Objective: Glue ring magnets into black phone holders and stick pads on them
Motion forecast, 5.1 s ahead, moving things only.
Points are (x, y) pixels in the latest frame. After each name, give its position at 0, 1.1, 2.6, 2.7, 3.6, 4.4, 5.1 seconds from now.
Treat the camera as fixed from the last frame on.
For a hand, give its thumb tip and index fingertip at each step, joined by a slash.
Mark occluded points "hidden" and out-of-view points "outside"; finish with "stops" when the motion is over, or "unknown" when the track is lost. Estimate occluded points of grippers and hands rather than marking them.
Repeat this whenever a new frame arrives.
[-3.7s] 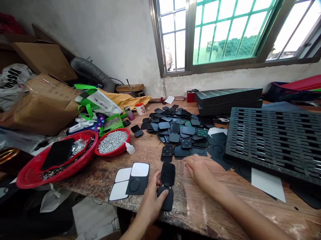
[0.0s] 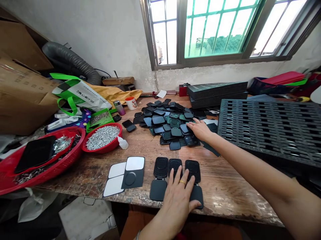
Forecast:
black folding phone holder: hidden (188, 140) (227, 184) (226, 184) (228, 188) stops
small white glue bottle: (123, 143) (123, 143) (123, 143) (123, 143) (123, 143) (169, 165) (182, 146)
left hand: (202, 204)/(196, 177) (214, 200)/(207, 175) (216, 199)/(210, 176) (215, 199)/(209, 175) (145, 171)/(144, 165) (160, 167)/(165, 165) (165, 197)/(166, 182)
right hand: (194, 127)/(188, 126) (189, 142)/(194, 135) (222, 184)/(216, 169) (223, 183)/(216, 169) (227, 177)/(223, 165) (175, 182)/(174, 171) (178, 149)/(179, 150)

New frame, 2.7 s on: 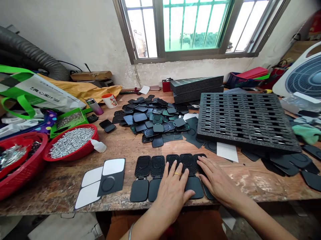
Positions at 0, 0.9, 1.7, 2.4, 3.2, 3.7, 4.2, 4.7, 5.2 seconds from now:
small white glue bottle: (99, 146) (99, 146) (150, 165) (162, 143) (156, 148) (156, 148) (152, 157) (153, 147) (173, 148)
left hand: (195, 191)/(189, 169) (122, 175)/(122, 168) (135, 170)/(143, 166) (146, 199)/(146, 183) (145, 198)/(146, 182) (145, 198)/(146, 183) (145, 199)/(146, 183) (145, 198)/(146, 183) (166, 207)/(160, 182)
right hand: (202, 174)/(196, 162) (204, 168)/(201, 158) (152, 183)/(153, 171) (155, 147)/(158, 148) (148, 147)/(157, 151) (147, 149)/(153, 151) (143, 158)/(152, 160) (143, 148)/(150, 150) (168, 143)/(173, 148)

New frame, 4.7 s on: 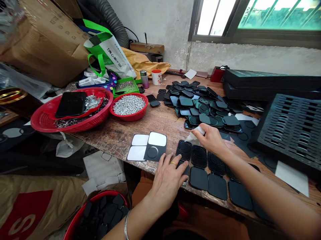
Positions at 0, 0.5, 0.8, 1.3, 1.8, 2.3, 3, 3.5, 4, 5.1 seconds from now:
small white glue bottle: (196, 133) (221, 142) (218, 143) (225, 146) (210, 140) (241, 146) (246, 155) (237, 145) (269, 155) (276, 154)
left hand: (185, 175)/(188, 163) (209, 194)/(205, 169) (205, 191)/(204, 169) (206, 191)/(205, 169) (206, 191)/(205, 169) (229, 199)/(224, 173) (224, 194)/(222, 172) (224, 195)/(222, 172) (255, 213)/(244, 181) (252, 207)/(248, 180)
right hand: (193, 130)/(200, 135) (222, 135)/(222, 143) (219, 136)/(224, 145) (219, 143)/(229, 149) (207, 136)/(215, 141) (239, 139)/(239, 148) (237, 150)/(249, 157) (232, 139)/(242, 147) (265, 148)/(264, 158) (271, 146)/(275, 158)

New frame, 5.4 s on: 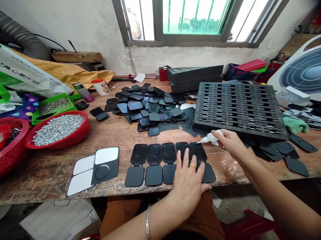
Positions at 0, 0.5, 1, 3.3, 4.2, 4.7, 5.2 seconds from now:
small white glue bottle: (212, 137) (212, 136) (206, 134) (90, 138) stops
silver ring magnet: hidden hidden hidden (214, 115) (197, 148) stops
left hand: (214, 187)/(205, 163) (208, 182)/(204, 163) (208, 183)/(204, 165) (194, 171)/(196, 162) (196, 165)/(195, 158) (192, 164)/(193, 156) (179, 167)/(182, 159)
right hand: (212, 132)/(216, 140) (210, 133)/(217, 138) (203, 131)/(210, 136) (223, 115)/(219, 116) (204, 143)/(199, 145) (225, 118)/(221, 118) (230, 116)/(226, 116)

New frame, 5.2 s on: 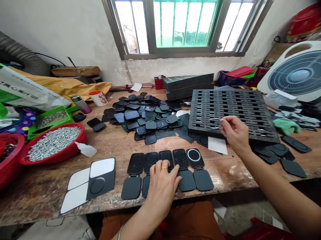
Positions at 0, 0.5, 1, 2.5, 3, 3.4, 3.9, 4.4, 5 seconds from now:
silver ring magnet: (215, 123) (179, 155) (179, 154) hidden hidden (181, 156) stops
silver ring magnet: hidden hidden hidden hidden (208, 123) (171, 154) (165, 157) stops
left hand: (177, 175)/(179, 167) (178, 178)/(179, 168) (178, 177)/(179, 167) (199, 140)/(201, 128) (200, 140)/(199, 129) (156, 163)/(158, 158) (160, 177)/(162, 171) (167, 169)/(170, 159) (203, 138)/(201, 131)
right hand: (222, 122)/(219, 122) (181, 148)/(180, 152) (183, 154)/(179, 149) (212, 126)/(211, 127) (215, 122)/(213, 123) (174, 147)/(175, 148) (168, 151)/(166, 156) (209, 125)/(207, 127) (213, 125)/(213, 127)

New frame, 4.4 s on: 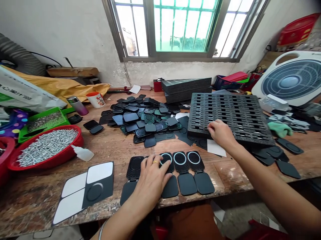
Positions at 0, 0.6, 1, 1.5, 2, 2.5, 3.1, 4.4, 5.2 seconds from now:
silver ring magnet: hidden hidden (196, 133) (151, 164) stops
left hand: (168, 172)/(171, 162) (203, 141)/(201, 134) (182, 146)/(182, 139) (148, 187)/(151, 177) (149, 188)/(150, 179) (187, 149)/(190, 140) (193, 137)/(195, 132) (135, 195)/(134, 181) (137, 191)/(135, 172)
right hand: (209, 127)/(207, 130) (213, 128)/(212, 130) (200, 129)/(199, 128) (153, 157)/(153, 159) (155, 162)/(152, 165) (202, 127)/(201, 128) (200, 124)/(199, 125) (140, 159)/(139, 164) (181, 161)/(173, 150)

